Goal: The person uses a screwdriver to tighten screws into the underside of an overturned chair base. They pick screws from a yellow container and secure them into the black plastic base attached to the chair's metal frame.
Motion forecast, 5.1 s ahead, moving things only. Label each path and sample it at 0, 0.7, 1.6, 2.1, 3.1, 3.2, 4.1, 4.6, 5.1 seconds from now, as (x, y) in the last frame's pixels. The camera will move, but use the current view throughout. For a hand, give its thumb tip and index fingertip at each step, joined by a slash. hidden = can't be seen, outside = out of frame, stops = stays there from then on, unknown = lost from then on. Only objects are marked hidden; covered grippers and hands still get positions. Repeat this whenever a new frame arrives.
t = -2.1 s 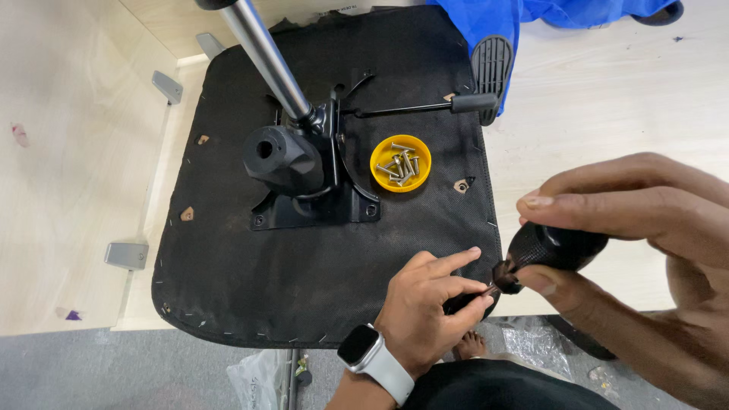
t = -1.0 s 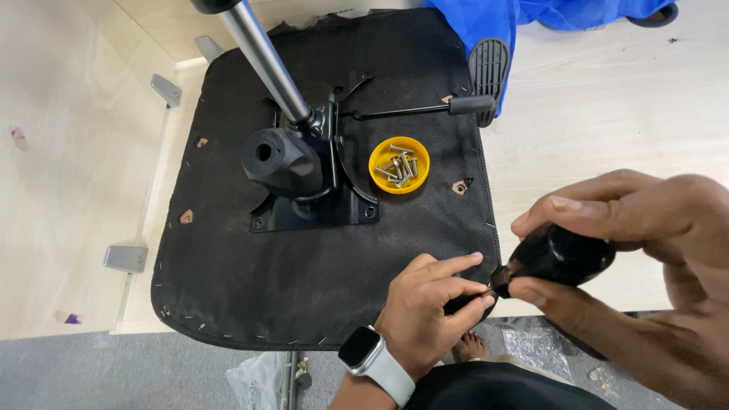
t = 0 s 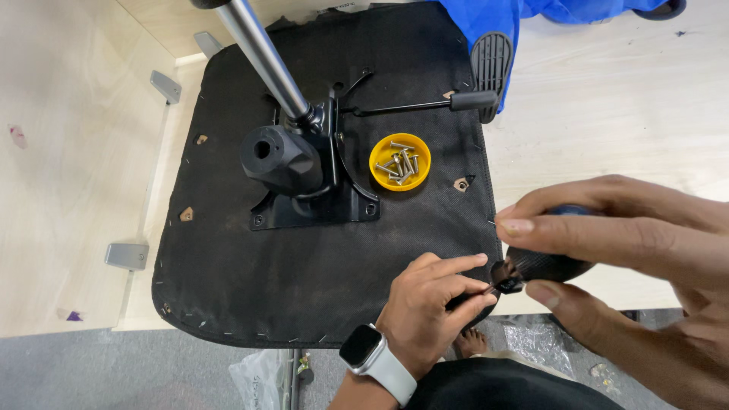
black-handled screwdriver: (533, 264) (532, 270) (536, 260) (553, 263) (535, 262) (533, 266) (526, 278) (532, 269) (529, 266)
right hand: (528, 289)/(502, 218) (544, 307)/(515, 227) (519, 289)/(519, 217) (515, 309)/(550, 199) (564, 281)/(518, 210) (556, 293)/(506, 221) (517, 312)/(501, 251) (566, 284)/(515, 217) (540, 301)/(517, 229)

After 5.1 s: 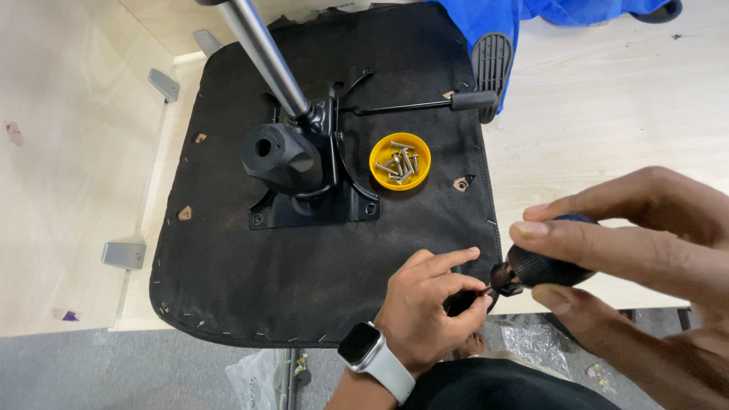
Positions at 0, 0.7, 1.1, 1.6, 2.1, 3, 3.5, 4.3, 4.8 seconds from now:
black-handled screwdriver: (529, 266) (520, 267) (530, 259) (527, 249) (526, 258) (537, 248) (524, 269) (527, 267) (538, 271)
silver screw: (483, 292) (485, 292) (481, 291) (478, 294) (473, 302) (480, 287) (474, 280) (408, 243) (404, 270)
left hand: (485, 303)/(480, 289) (488, 303)/(482, 287) (486, 303)/(479, 285) (487, 306)/(479, 282) (496, 316)/(473, 257) (488, 305)/(483, 288) (485, 302)/(478, 289) (489, 318)/(474, 285) (484, 318)/(469, 278)
right hand: (539, 302)/(516, 229) (511, 300)/(497, 233) (542, 288)/(516, 202) (530, 273)/(510, 197) (509, 285)/(511, 222) (512, 263)/(548, 194) (514, 304)/(498, 207) (522, 283)/(538, 222) (512, 279)/(546, 213)

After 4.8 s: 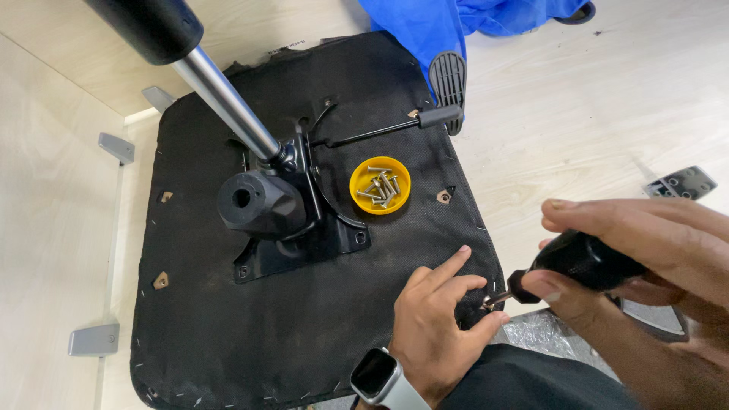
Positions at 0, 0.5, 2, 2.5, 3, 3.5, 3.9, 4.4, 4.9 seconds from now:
black-handled screwdriver: (560, 266) (538, 270) (551, 262) (542, 260) (530, 254) (528, 196) (527, 187) (521, 183) (521, 184)
silver screw: (486, 304) (478, 313) (474, 316) (469, 315) (473, 312) (479, 317) stops
left hand: (504, 323)/(479, 285) (502, 321)/(480, 284) (502, 325)/(478, 289) (500, 320)/(479, 287) (491, 314)/(485, 301) (479, 297)/(470, 274) (462, 280)/(449, 256) (410, 204)/(394, 205) (389, 192)/(383, 193)
right hand: (535, 280)/(554, 209) (538, 284)/(532, 199) (522, 260)/(569, 210) (509, 259)/(551, 211) (511, 267)/(529, 202) (531, 166)/(553, 103) (485, 142)/(491, 107) (481, 183)/(490, 171) (477, 182)/(484, 166)

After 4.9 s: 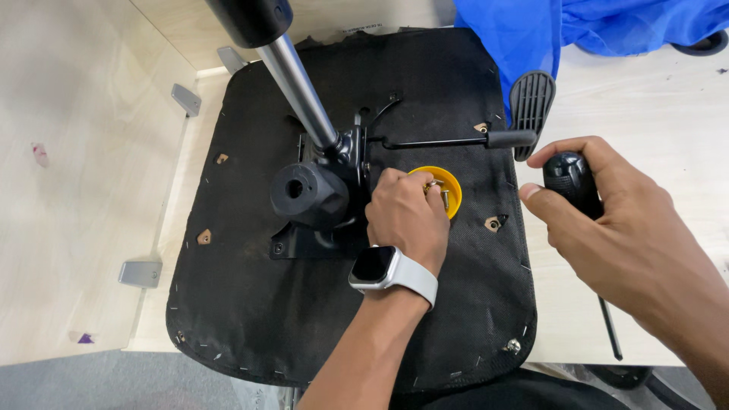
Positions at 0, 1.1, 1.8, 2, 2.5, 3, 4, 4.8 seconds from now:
black-handled screwdriver: (581, 203) (598, 209) (620, 216) (637, 201) (641, 124) (610, 104) (546, 98) (536, 104)
silver screw: (434, 184) (495, 207) (491, 194) (494, 197) (492, 201) (491, 199) (491, 201) (484, 204)
left hand: (435, 182)/(428, 181) (496, 208)/(490, 199) (487, 196)/(484, 186) (491, 197)/(488, 186) (493, 206)/(486, 193) (491, 203)/(484, 193) (490, 206)/(483, 190) (494, 204)/(481, 195)
right hand: (534, 192)/(544, 176) (550, 198)/(559, 183) (601, 170)/(614, 151) (643, 148)/(661, 120) outside/(660, 87) (667, 70)/(616, 65) (575, 76)/(580, 4) (571, 87)/(553, 33)

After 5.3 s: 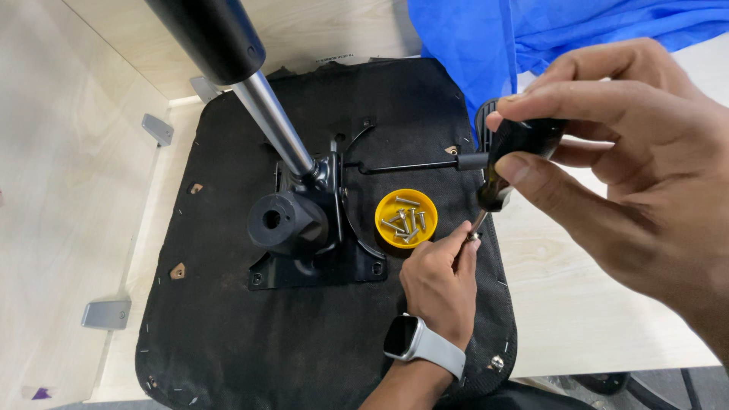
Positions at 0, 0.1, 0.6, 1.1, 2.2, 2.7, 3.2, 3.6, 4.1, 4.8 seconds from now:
right hand: (510, 163)/(506, 115) (502, 161)/(499, 109) (505, 151)/(497, 96) (507, 159)/(493, 101) (513, 158)/(493, 92) (530, 159)/(506, 97) (516, 164)/(497, 103) (494, 159)/(484, 110) (498, 162)/(481, 105) (496, 165)/(489, 105)

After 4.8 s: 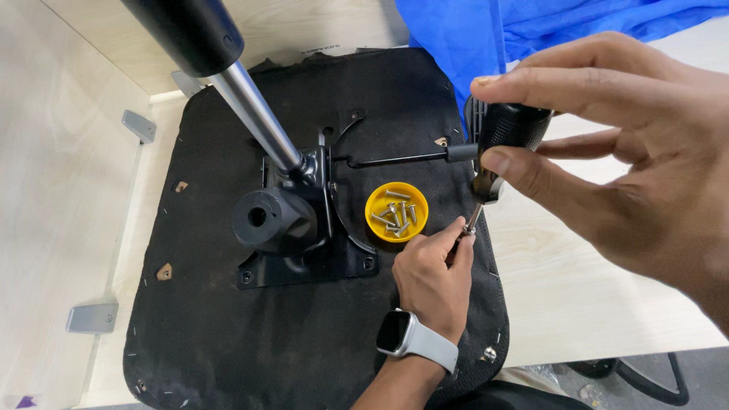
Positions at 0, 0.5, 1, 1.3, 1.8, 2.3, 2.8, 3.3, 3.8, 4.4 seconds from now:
right hand: (489, 156)/(481, 94) (501, 156)/(483, 78) (488, 167)/(475, 99) (509, 154)/(492, 71) (489, 164)/(485, 88) (498, 153)/(487, 90) (519, 156)/(481, 89) (533, 132)/(502, 54) (525, 135)/(490, 76) (520, 148)/(486, 103)

